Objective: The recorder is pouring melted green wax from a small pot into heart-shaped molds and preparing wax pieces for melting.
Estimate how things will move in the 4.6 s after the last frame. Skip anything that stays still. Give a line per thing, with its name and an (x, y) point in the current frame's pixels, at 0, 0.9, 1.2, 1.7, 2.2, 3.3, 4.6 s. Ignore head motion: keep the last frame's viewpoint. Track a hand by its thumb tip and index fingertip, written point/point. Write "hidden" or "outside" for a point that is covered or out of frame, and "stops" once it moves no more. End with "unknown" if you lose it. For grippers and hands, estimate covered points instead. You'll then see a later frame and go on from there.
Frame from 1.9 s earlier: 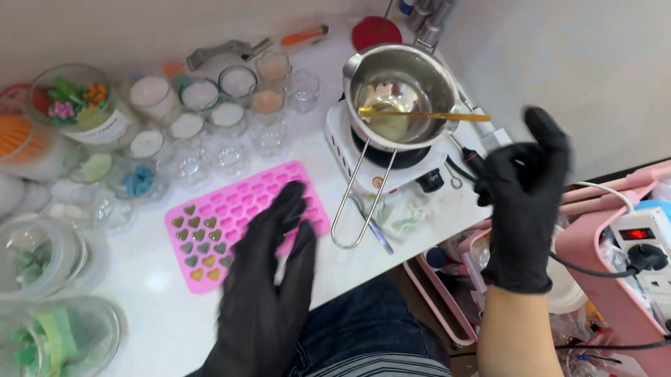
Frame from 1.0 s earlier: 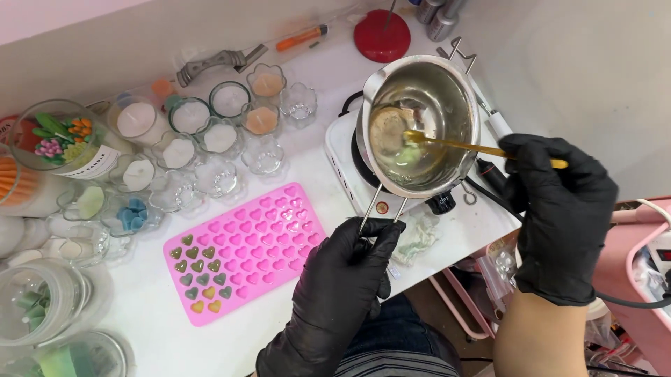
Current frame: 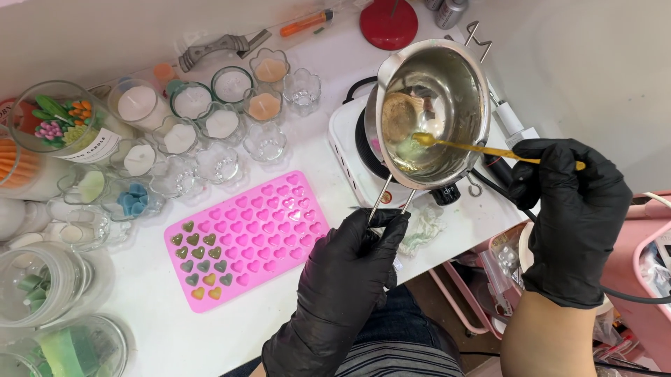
steel melting pot with wire handle: (432, 114) (431, 114) (431, 113) (435, 115) (435, 116) (442, 122) (451, 141)
long gold stirring spoon: (497, 152) (492, 153) (493, 152) (493, 157) (494, 158) (506, 157) (504, 182)
left hand: (402, 233)/(401, 221) (402, 233)/(401, 222) (402, 233)/(400, 223) (403, 239)/(399, 226) (404, 238)/(400, 226) (406, 243)/(402, 225) (417, 254)/(400, 239)
right hand: (554, 149)/(528, 156) (548, 149)/(523, 154) (549, 149)/(524, 154) (544, 157)/(523, 162) (546, 157)/(526, 163) (559, 160)/(539, 163) (547, 196)/(536, 192)

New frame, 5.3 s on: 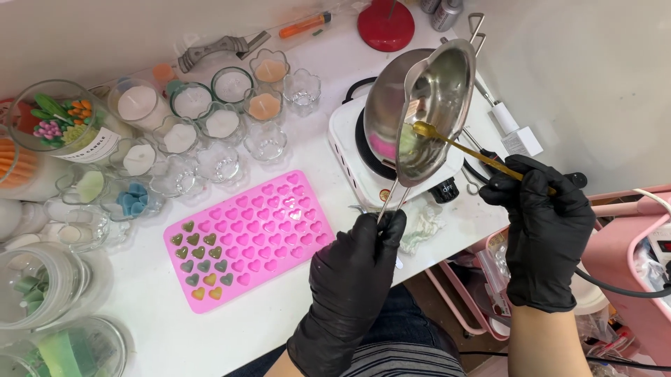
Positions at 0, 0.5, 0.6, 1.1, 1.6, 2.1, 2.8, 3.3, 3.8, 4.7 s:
steel melting pot with wire handle: (421, 113) (413, 114) (412, 114) (393, 118) (245, 196) (123, 238) (138, 226) (145, 220) (139, 218) (143, 212)
long gold stirring spoon: (484, 158) (465, 159) (463, 161) (440, 166) (307, 201) (230, 206) (248, 194) stops
left hand: (399, 227)/(378, 232) (392, 224)/(371, 232) (392, 223)/(371, 234) (374, 233)/(356, 242) (255, 330)/(235, 339) (177, 355)/(161, 376) (178, 338)/(158, 365) (177, 333)/(156, 366) stops
right hand: (535, 176)/(520, 165) (503, 175)/(496, 160) (500, 176)/(494, 160) (477, 196)/(480, 182) (353, 206)/(352, 193) (266, 203)/(258, 189) (282, 185)/(275, 179) (279, 186)/(274, 180) (273, 185)/(266, 179) (271, 183)/(264, 177)

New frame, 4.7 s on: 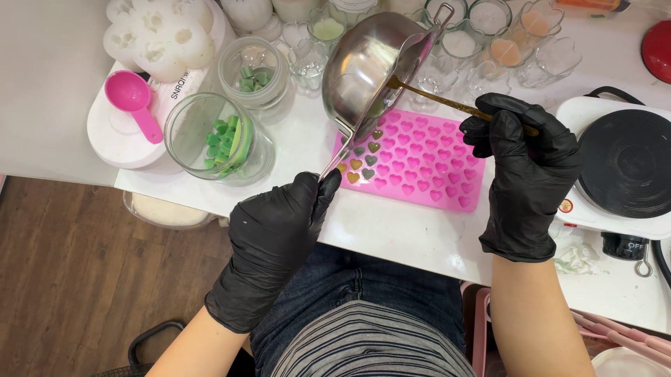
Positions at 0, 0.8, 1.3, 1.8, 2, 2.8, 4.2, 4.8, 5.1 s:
steel melting pot with wire handle: (374, 73) (374, 72) (375, 72) (380, 71) (382, 72) (381, 69) (396, 79) stops
long gold stirring spoon: (461, 107) (462, 105) (462, 106) (462, 107) (463, 106) (462, 107) (456, 125) (448, 122) (466, 122)
left hand: (331, 182)/(304, 196) (330, 182)/(305, 194) (331, 184)/(306, 198) (331, 185)/(305, 203) (324, 189)/(308, 193) (328, 187)/(308, 192) (319, 192)/(305, 191) stops
right hand: (497, 114)/(488, 106) (495, 113)/(487, 103) (493, 114)/(486, 104) (492, 115)/(486, 101) (494, 114)/(487, 102) (493, 115)/(485, 101) (491, 130)/(486, 122) (480, 137)/(480, 128) (503, 141)/(510, 131)

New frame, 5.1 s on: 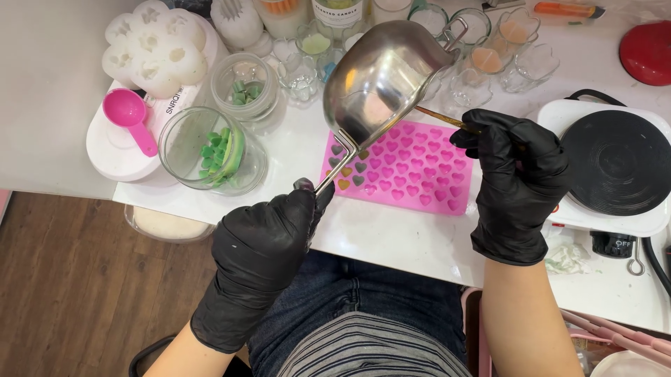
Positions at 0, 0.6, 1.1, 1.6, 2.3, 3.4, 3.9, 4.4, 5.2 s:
steel melting pot with wire handle: (383, 80) (386, 75) (386, 73) (382, 76) (381, 75) (372, 76) (373, 75) (375, 73) (329, 70)
long gold stirring spoon: (451, 120) (464, 119) (468, 119) (468, 118) (469, 117) (463, 133) (445, 128) (435, 129) (433, 136)
left hand: (309, 190)/(293, 200) (307, 191)/(290, 205) (306, 187)/(287, 209) (307, 185)/(284, 214) (309, 186)/(285, 209) (310, 190)/(287, 201) (308, 196)/(292, 188) (312, 193)/(295, 188) (304, 186)/(289, 191)
right hand: (487, 137)/(493, 127) (496, 139)/(509, 128) (503, 137)/(510, 125) (508, 136)/(512, 128) (514, 134)/(515, 126) (524, 120)/(510, 123) (500, 119)/(482, 124) (482, 119)/(467, 125) (457, 128)/(452, 127)

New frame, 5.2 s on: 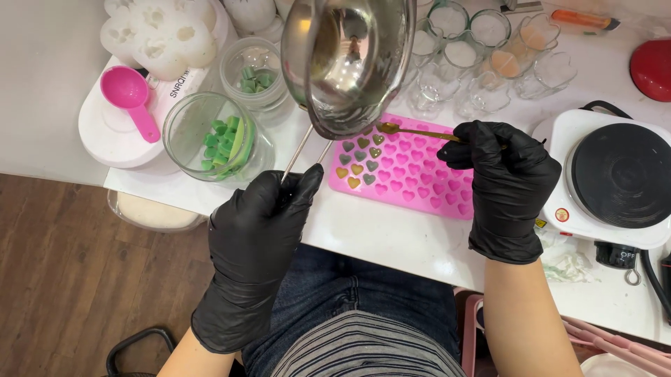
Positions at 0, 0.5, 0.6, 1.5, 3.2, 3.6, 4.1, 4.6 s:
steel melting pot with wire handle: (349, 61) (341, 65) (338, 64) (415, 96) (668, 174) stops
long gold stirring spoon: (446, 136) (443, 138) (448, 137) (558, 129) hidden hidden hidden outside
white-rimmed glass jar for pale green wax pieces: (255, 73) (255, 73) (255, 73) (255, 73) (255, 73) (252, 94) (262, 95) (428, 182)
left hand: (313, 181)/(297, 186) (309, 184)/(293, 189) (307, 185)/(292, 189) (358, 209)/(357, 224) (175, 203)/(202, 184) (67, 230)/(106, 199) (170, 201)/(169, 171) (338, 146)/(411, 117)
right hand: (472, 130)/(466, 128) (482, 130)/(474, 130) (488, 130)/(477, 130) outside/(641, 152) (474, 255)/(478, 194) (287, 138)/(275, 105) (300, 154)/(293, 126) (426, 255)/(445, 224)

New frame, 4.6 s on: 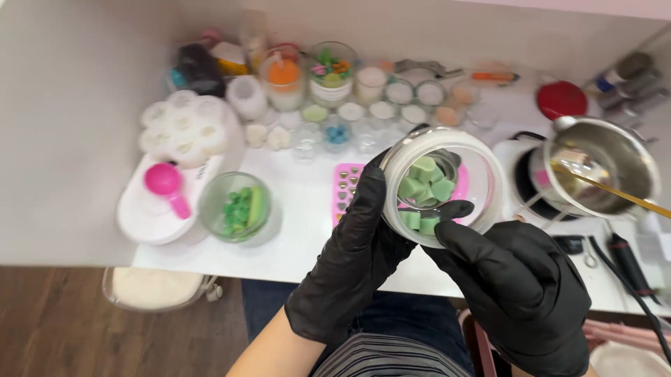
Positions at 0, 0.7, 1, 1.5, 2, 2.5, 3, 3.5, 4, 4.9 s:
white-rimmed glass jar for pale green wax pieces: (440, 186) (631, 83) outside outside (634, 116) outside outside outside outside outside
left hand: (373, 170)/(411, 152) (642, 100)/(610, 57) (665, 171)/outside (651, 158)/outside (584, 85)/(601, 86) outside outside outside outside outside
right hand: (440, 256)/(453, 222) outside outside outside (646, 185)/(655, 170) outside (653, 160)/(635, 132) (650, 148)/outside (625, 189)/(621, 160) (625, 191)/(633, 151)

